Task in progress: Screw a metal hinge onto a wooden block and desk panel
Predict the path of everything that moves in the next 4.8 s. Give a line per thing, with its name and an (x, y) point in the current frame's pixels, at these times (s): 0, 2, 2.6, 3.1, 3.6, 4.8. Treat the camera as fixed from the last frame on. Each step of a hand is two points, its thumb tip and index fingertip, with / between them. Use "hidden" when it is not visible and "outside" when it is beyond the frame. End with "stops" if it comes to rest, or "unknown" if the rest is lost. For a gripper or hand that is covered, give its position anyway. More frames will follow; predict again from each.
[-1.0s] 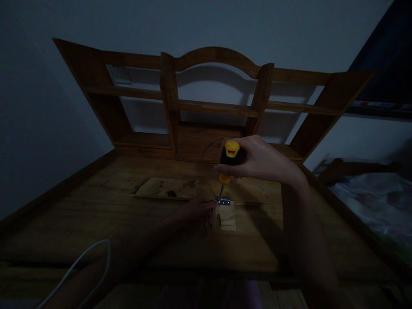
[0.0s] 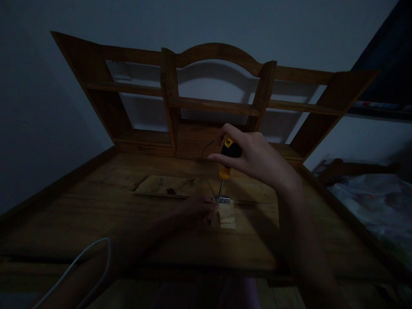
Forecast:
right hand: (217, 159)/(217, 142) (222, 151)/(211, 128) (226, 152)/(217, 132) (228, 151)/(221, 133) (226, 153)/(221, 136) (223, 148)/(218, 131)

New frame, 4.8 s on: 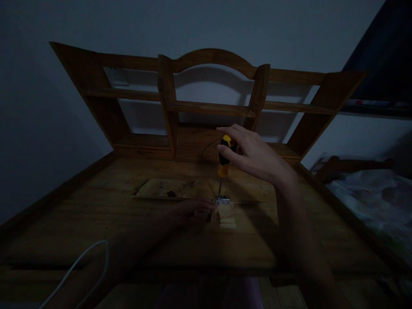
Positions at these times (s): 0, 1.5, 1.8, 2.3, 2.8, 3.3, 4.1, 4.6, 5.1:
right hand: (220, 149)/(215, 133) (217, 151)/(208, 132) (214, 150)/(209, 136) (218, 153)/(212, 140) (219, 154)/(214, 142) (218, 156)/(213, 137) (225, 158)/(213, 142) (224, 158)/(210, 139) (227, 155)/(213, 139)

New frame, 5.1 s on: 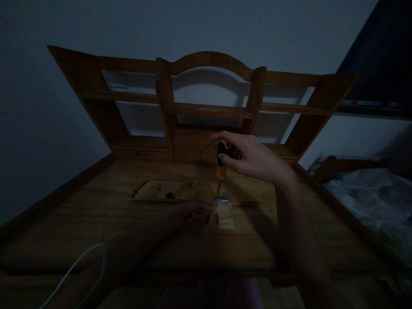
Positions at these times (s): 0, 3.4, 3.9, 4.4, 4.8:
right hand: (225, 156)/(211, 141) (216, 158)/(206, 144) (209, 161)/(205, 147) (224, 163)/(216, 157) (221, 160)/(223, 152)

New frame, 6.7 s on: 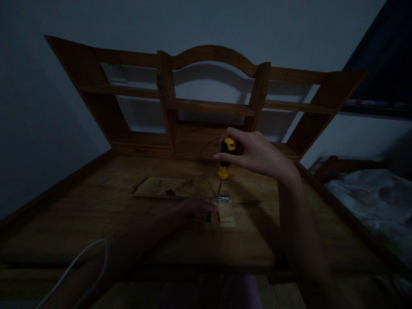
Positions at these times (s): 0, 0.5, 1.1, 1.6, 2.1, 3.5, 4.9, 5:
right hand: (217, 157)/(223, 148) (223, 161)/(216, 147) (220, 157)/(215, 147) (220, 159)/(211, 144) (227, 163)/(207, 150) (219, 153)/(211, 136) (226, 156)/(218, 145) (224, 154)/(218, 147)

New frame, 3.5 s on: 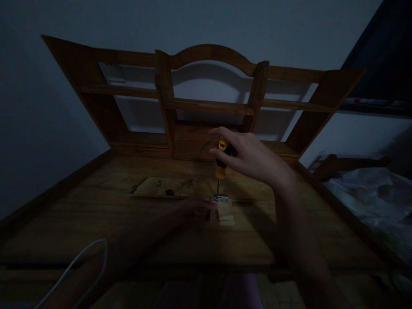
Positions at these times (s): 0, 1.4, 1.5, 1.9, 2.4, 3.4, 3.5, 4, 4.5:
right hand: (217, 152)/(210, 136) (225, 155)/(216, 145) (223, 153)/(217, 146) (222, 156)/(213, 143) (221, 157)/(210, 144) (215, 158)/(213, 149) (216, 154)/(219, 147) (215, 156)/(208, 152) (218, 153)/(217, 147)

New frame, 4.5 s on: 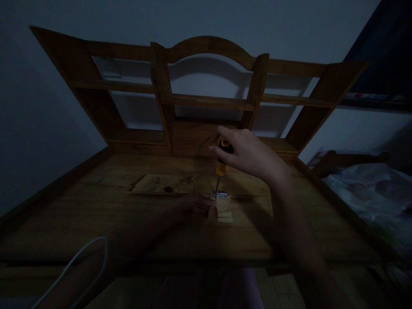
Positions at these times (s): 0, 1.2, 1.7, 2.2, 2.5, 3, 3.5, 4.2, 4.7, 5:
right hand: (216, 150)/(215, 144) (217, 150)/(214, 139) (210, 150)/(214, 140) (213, 156)/(203, 145) (213, 153)/(210, 141) (209, 157)/(205, 146) (209, 157)/(205, 147) (210, 155)/(206, 144) (211, 157)/(205, 147) (215, 159)/(203, 153)

